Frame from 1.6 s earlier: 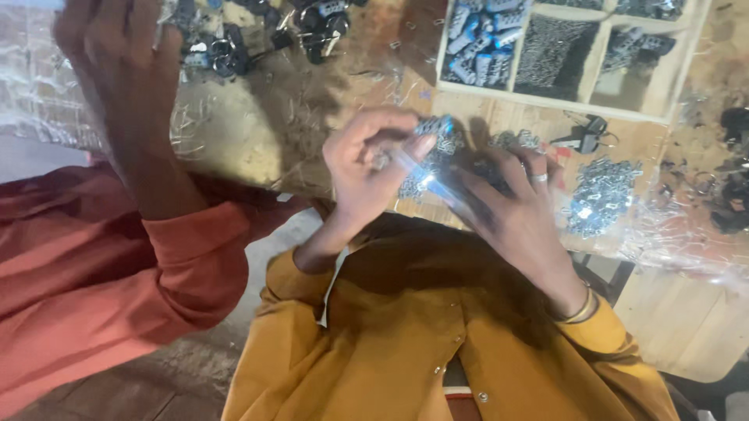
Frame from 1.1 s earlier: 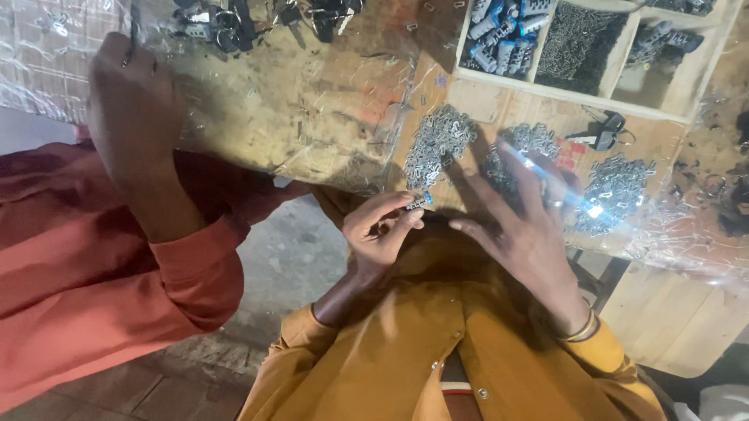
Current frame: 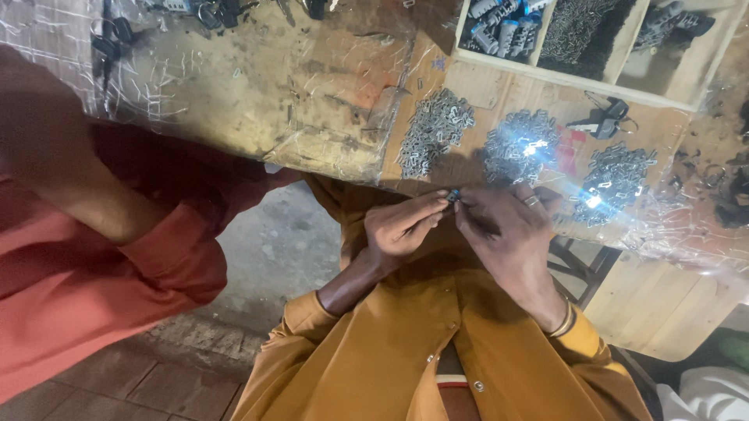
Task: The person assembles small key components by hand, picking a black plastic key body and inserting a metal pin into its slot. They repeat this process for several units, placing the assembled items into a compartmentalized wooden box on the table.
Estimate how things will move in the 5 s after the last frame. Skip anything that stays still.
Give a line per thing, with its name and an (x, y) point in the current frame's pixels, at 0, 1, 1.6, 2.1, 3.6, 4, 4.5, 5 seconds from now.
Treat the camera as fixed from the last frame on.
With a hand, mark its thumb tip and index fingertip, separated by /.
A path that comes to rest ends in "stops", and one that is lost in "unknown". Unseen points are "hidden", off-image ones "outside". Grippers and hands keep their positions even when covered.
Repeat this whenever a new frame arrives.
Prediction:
lock cylinder with blue tip: (452, 196) (473, 207) (466, 206) (465, 203) (469, 203) (485, 208) (498, 218) (492, 212)
left hand: (436, 211)/(438, 197) (461, 217)/(465, 203) (451, 214)/(455, 201) (451, 213)/(453, 200) (454, 213)/(456, 200) (472, 216)/(474, 200) (484, 225)/(486, 215) (477, 222)/(481, 209)
right hand: (463, 208)/(470, 194) (499, 215)/(503, 207) (495, 216)/(506, 193) (494, 227)/(499, 220) (511, 206)/(517, 198) (504, 214)/(525, 201) (509, 232)/(515, 220) (530, 247)/(531, 238)

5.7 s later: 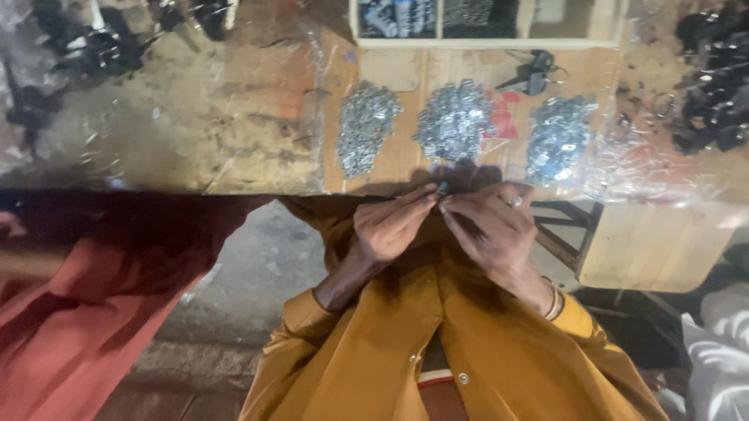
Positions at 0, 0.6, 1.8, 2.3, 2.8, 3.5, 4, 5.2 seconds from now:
lock cylinder with blue tip: (441, 191) (431, 192) (417, 185) (414, 185) (416, 186) (442, 208) (440, 212) (445, 215)
black-headed keys on a ring: (534, 72) (534, 72) (534, 72) (534, 72) (534, 72) (534, 72) (551, 74) (497, 193)
left hand: (428, 201)/(428, 192) (420, 202)/(419, 190) (407, 200)/(404, 185) (404, 198)/(401, 184) (408, 200)/(403, 185) (431, 220)/(428, 211) (444, 213)/(441, 202) (448, 213)/(444, 204)
right hand: (450, 212)/(453, 205) (501, 212)/(533, 190) (451, 203)/(471, 190) (442, 206)/(448, 201) (447, 204)/(447, 195) (441, 221)/(443, 198) (540, 111)/(543, 69) (461, 200)/(463, 188)

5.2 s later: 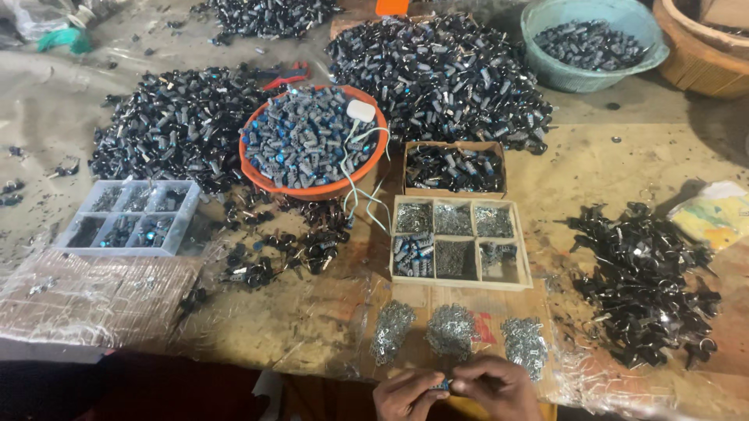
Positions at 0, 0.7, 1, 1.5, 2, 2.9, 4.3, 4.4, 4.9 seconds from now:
left hand: (445, 385)/(440, 372) (452, 405)/(441, 388) outside/(446, 394) (441, 392)/(437, 380) (478, 253)/(477, 240) (448, 237)/(446, 229) (438, 251)/(436, 238) stops
right hand: (456, 383)/(455, 370) (470, 404)/(463, 392) (568, 263)/(535, 247) (514, 244)/(505, 240) (565, 282)/(564, 266) (493, 303)/(486, 285) (461, 240)/(460, 234) (461, 238)/(462, 233) (449, 238)/(444, 235)

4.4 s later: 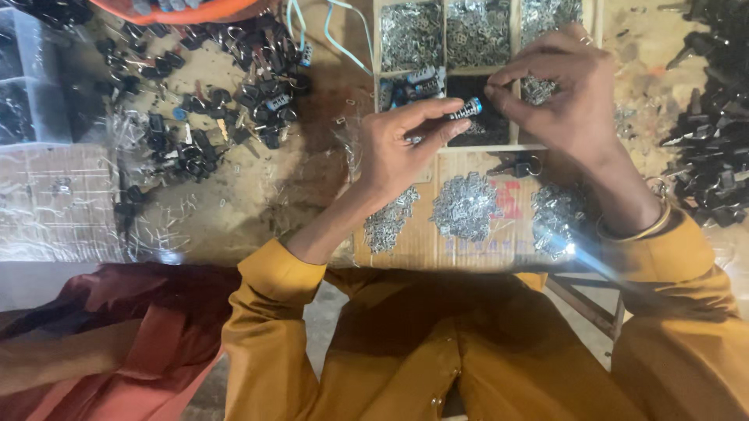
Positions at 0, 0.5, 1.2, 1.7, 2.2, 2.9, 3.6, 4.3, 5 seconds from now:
right hand: (501, 90)/(503, 83) (481, 101)/(473, 97) (469, 99)/(471, 96) (487, 98)/(487, 88) (484, 102)/(479, 100) (499, 107)/(497, 94) (479, 106)/(478, 99) (472, 107)/(473, 104) (485, 103)/(485, 99)

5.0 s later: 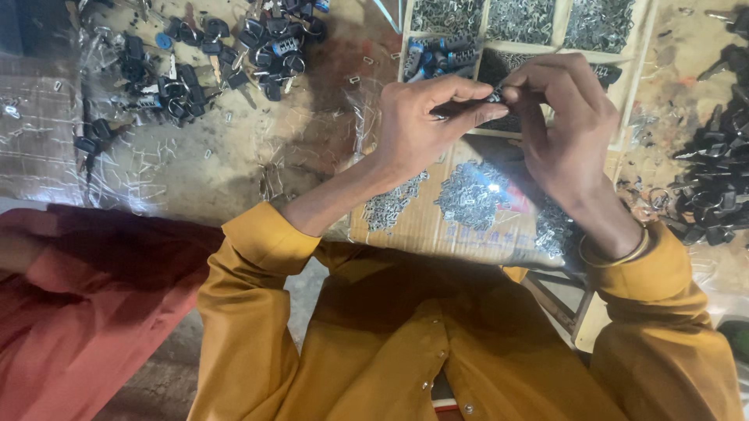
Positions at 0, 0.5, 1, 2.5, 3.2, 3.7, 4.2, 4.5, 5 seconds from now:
right hand: (520, 89)/(524, 85) (511, 95)/(507, 90) (506, 98)/(510, 87) (505, 94)/(500, 79) (525, 85)/(529, 78) (522, 80)/(522, 73) (511, 90)/(507, 76) (517, 86)/(512, 73) (509, 90)/(504, 76)

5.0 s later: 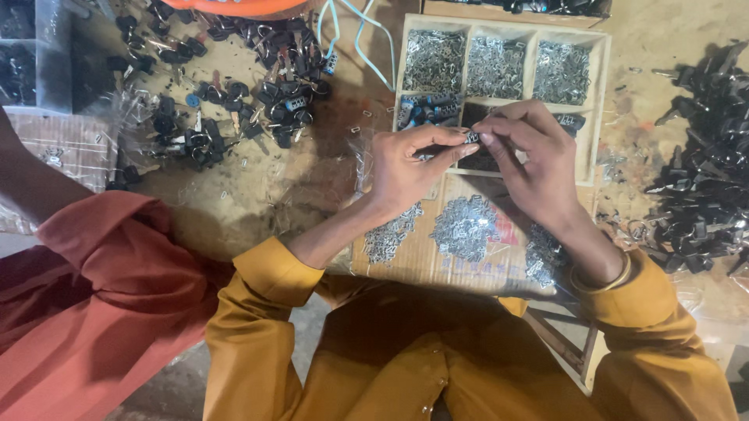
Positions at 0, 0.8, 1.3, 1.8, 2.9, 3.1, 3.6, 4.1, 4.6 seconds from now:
lock cylinder with blue tip: (472, 137) (477, 133) (475, 134) (476, 134) (475, 126) (477, 124) (481, 119) (479, 124) (470, 136)
left hand: (466, 148)/(463, 137) (466, 145)/(463, 132) (466, 145)/(463, 133) (465, 146)/(461, 134) (463, 141)/(457, 129) (469, 136)/(460, 124) (484, 125)/(476, 109) (478, 134)/(471, 120) (461, 149)/(455, 136)
right hand: (487, 138)/(481, 127) (499, 128)/(496, 116) (489, 144)/(497, 128) (501, 122)/(501, 109) (490, 137)/(481, 116) (486, 134)/(479, 114) (478, 129)/(478, 112) (481, 138)/(477, 119) (515, 169)/(508, 143)

